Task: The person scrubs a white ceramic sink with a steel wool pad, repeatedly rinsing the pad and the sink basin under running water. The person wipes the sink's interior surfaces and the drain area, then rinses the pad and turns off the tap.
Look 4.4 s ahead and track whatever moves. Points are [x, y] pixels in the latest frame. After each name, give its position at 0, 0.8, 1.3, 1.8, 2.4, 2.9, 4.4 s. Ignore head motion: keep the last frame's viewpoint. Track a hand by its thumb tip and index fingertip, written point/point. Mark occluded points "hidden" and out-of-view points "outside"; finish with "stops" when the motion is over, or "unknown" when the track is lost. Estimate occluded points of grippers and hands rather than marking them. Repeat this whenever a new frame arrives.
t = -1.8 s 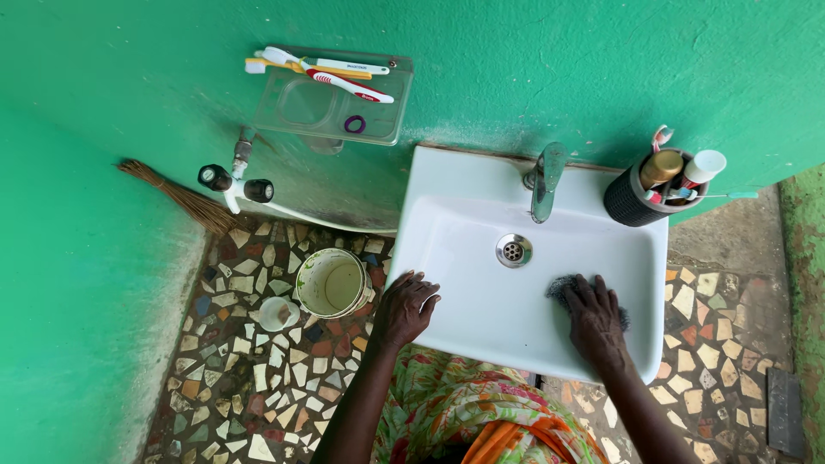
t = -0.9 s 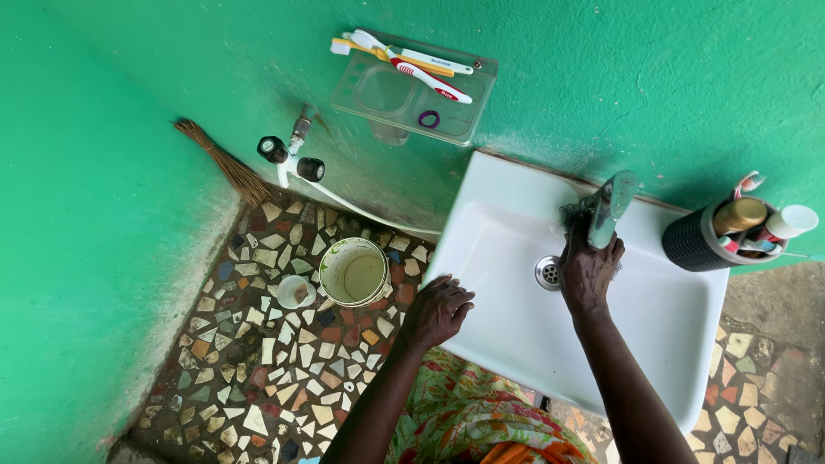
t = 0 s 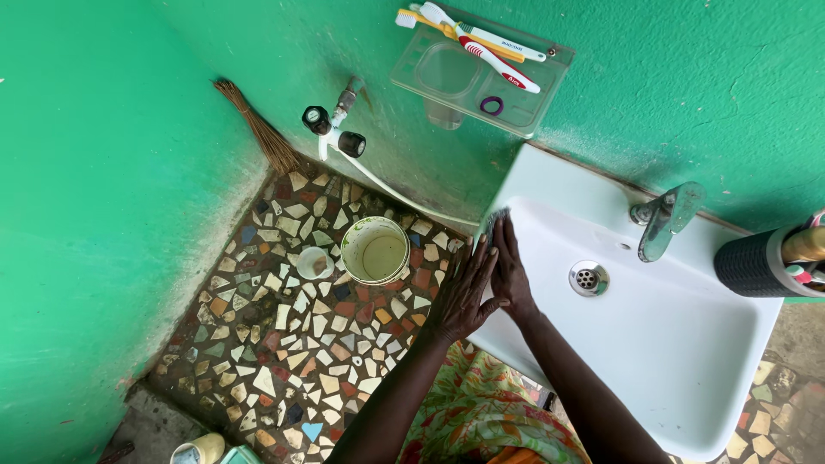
steel wool pad: [494, 220] [512, 319] [617, 376] [598, 367] [555, 343] [554, 300] [531, 320]
left hand: [508, 302]/[493, 248] [470, 283]/[499, 263] [469, 289]/[494, 285] [486, 304]/[494, 298] [491, 302]/[493, 293] stops
right hand: [488, 259]/[491, 226] [520, 342]/[519, 319] [610, 393]/[609, 372] [605, 385]/[608, 368] [564, 364]/[567, 343] [546, 326]/[560, 297] [538, 346]/[538, 316]

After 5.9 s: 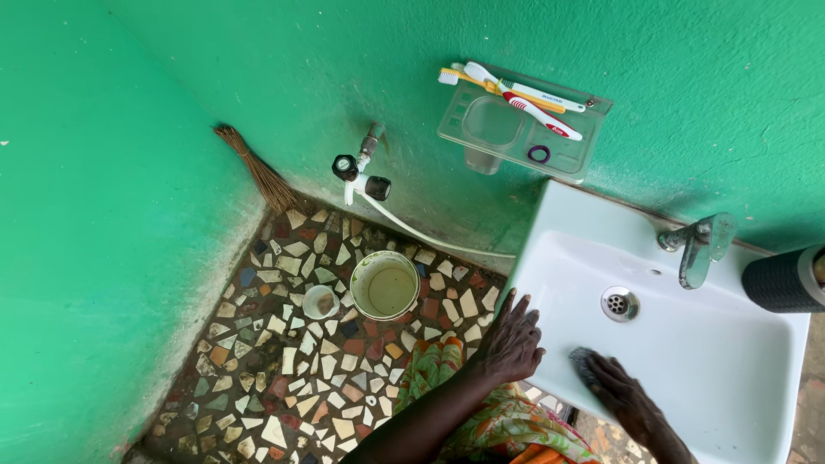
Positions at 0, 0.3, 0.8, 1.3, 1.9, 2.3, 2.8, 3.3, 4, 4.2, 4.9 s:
steel wool pad: [584, 361] [643, 342] [542, 289] [580, 354] [547, 351] [689, 368] [628, 393] [599, 390] [613, 309] [644, 252] [594, 204]
left hand: [543, 351]/[526, 338] [550, 358]/[534, 337] [558, 369]/[554, 315] [562, 357]/[549, 317] [549, 351]/[538, 329] [551, 356]/[541, 334] [555, 356]/[542, 336] [554, 356]/[546, 339] [549, 348]/[542, 333] stops
right hand: [591, 381]/[588, 354] [620, 355]/[647, 328] [539, 317]/[552, 286] [586, 370]/[586, 346] [555, 375]/[547, 351] [698, 398]/[700, 355] [644, 416]/[641, 401] [611, 415]/[609, 398] [620, 339]/[625, 309] [646, 288]/[652, 260] [597, 234]/[604, 206]

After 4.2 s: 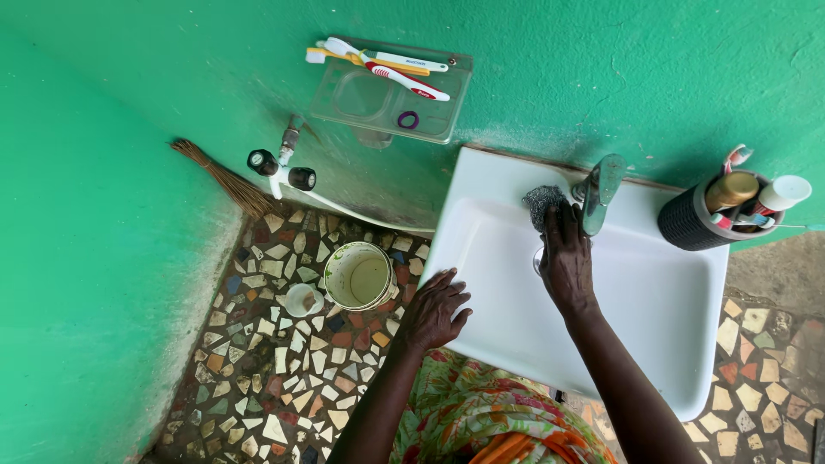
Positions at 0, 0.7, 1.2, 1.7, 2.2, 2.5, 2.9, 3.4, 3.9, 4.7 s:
steel wool pad: [544, 204] [495, 163] [493, 180] [570, 211] [632, 194] [616, 211] [621, 201] [571, 256] [508, 326] [554, 354]
right hand: [552, 239]/[551, 209] [504, 192]/[506, 163] [504, 203]/[502, 175] [578, 238]/[577, 207] [594, 210]/[615, 181] [598, 236]/[611, 201] [594, 232]/[604, 197] [551, 275]/[580, 248] [517, 346]/[514, 320] [556, 378]/[559, 359]

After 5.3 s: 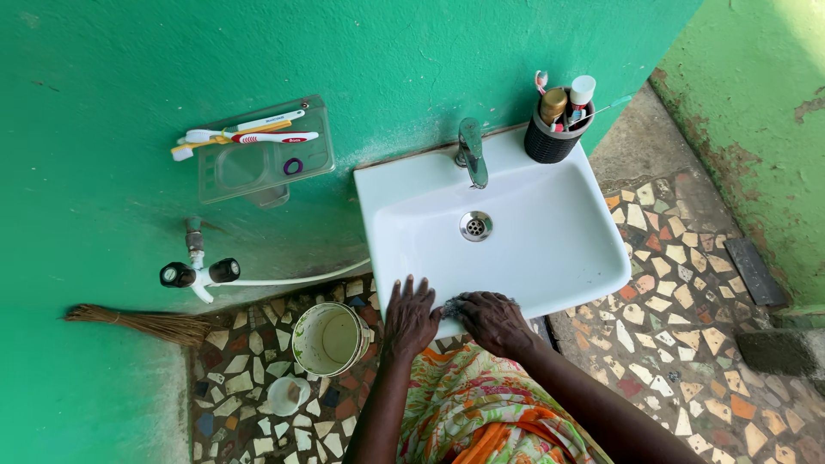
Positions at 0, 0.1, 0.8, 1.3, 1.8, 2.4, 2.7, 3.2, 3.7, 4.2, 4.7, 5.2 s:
steel wool pad: [455, 308] [466, 297] [550, 260] [511, 211] [522, 199] [504, 259] [498, 260] [489, 239] [418, 282] [392, 170] [387, 164] [413, 170]
left hand: [443, 307]/[432, 293] [446, 308]/[438, 295] [448, 309]/[440, 296] [449, 310]/[441, 298] [449, 309]/[443, 297] [448, 307]/[428, 286] [448, 308]/[426, 285] [437, 305]/[415, 277] [408, 277]/[385, 249] [404, 282]/[385, 252] [389, 282]/[379, 243] [383, 288]/[378, 245]
right hand: [461, 316]/[457, 303] [471, 304]/[467, 292] [564, 268]/[562, 268] [528, 229]/[520, 208] [528, 227]/[526, 194] [521, 278]/[508, 258] [506, 280]/[500, 257] [498, 259]/[488, 233] [431, 289]/[419, 272] [399, 190]/[391, 174] [406, 186]/[395, 160] [427, 193]/[418, 166]

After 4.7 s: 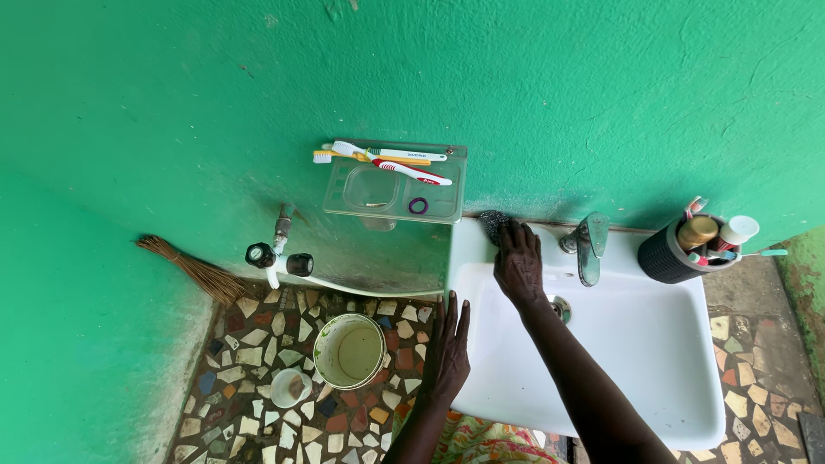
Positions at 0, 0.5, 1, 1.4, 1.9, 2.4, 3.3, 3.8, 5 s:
steel wool pad: [495, 226] [521, 242] [577, 260] [598, 254] [602, 239] [581, 297] [613, 362] [522, 396] [527, 294]
left hand: [458, 345]/[463, 303] [449, 349]/[460, 304] [464, 343]/[463, 304] [465, 344]/[462, 304] [464, 340]/[462, 299] [467, 343]/[464, 303] [475, 344]/[465, 304] [473, 344]/[464, 306] [467, 343]/[457, 304]
right hand: [506, 254]/[504, 225] [527, 270]/[528, 240] [584, 295]/[590, 267] [588, 279]/[592, 247] [579, 263]/[593, 234] [586, 327]/[588, 298] [618, 393]/[612, 359] [540, 413]/[529, 391] [500, 321]/[530, 287]

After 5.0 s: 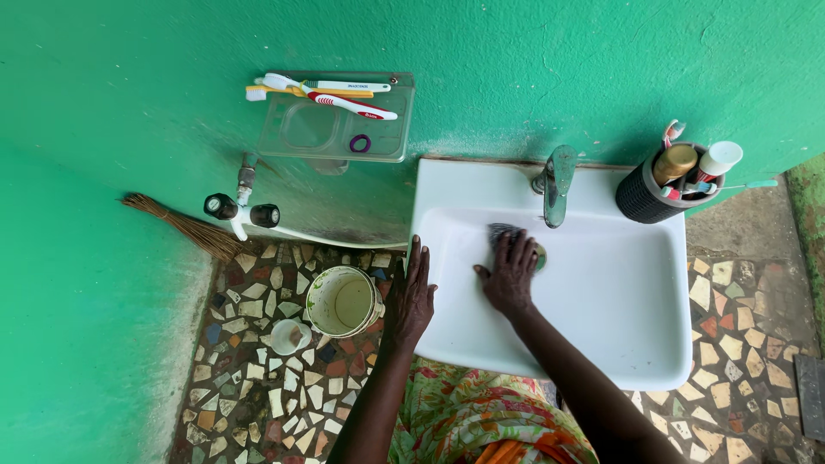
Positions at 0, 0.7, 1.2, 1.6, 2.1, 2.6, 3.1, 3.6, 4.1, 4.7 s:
steel wool pad: [504, 238] [571, 274] [546, 203] [549, 211] [552, 216] [552, 213] [576, 169] [543, 167] [557, 148] [553, 170]
right hand: [475, 266]/[507, 232] [571, 290]/[582, 268] [543, 230]/[551, 195] [542, 245]/[556, 204] [547, 246]/[559, 206] [549, 241]/[561, 205] [568, 205]/[591, 167] [549, 187]/[550, 154] [561, 173]/[560, 138] [562, 199]/[558, 167]

